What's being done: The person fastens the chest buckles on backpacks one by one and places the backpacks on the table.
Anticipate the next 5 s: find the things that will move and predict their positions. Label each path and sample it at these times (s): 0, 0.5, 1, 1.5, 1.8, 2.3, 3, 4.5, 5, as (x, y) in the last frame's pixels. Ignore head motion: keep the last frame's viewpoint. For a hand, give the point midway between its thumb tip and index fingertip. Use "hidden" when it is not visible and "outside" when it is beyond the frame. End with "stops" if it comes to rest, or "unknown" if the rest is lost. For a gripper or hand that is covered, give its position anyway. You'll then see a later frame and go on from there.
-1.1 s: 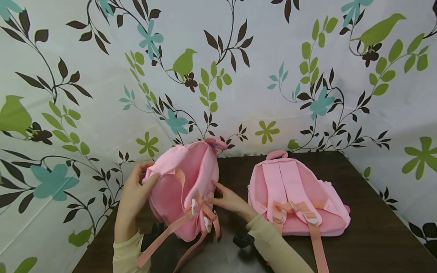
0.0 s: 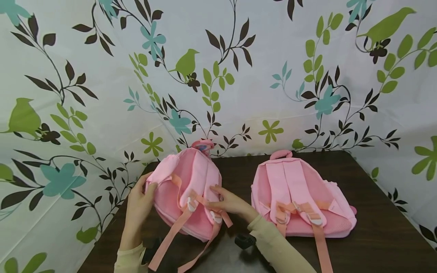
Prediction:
small pink backpack with chest buckle: (188, 193) (190, 195) (193, 196) (199, 200) (202, 201) (206, 201) stops
left hand: (149, 179) (150, 184) (151, 190) (157, 201) (163, 210) (170, 224) (173, 198) (213, 206) (202, 197)
right hand: (206, 198) (207, 200) (211, 201) (214, 202) (215, 202) (219, 203) (228, 187) (229, 194) (224, 197)

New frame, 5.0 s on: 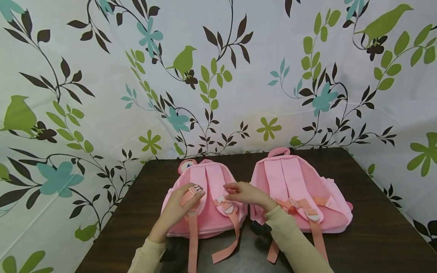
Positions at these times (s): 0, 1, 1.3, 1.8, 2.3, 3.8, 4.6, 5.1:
left hand: (200, 195) (197, 184) (196, 182) (192, 179) (191, 178) (202, 181) (209, 187) (210, 190)
right hand: (222, 195) (214, 209) (210, 208) (206, 209) (207, 211) (215, 186) (214, 188) (213, 189)

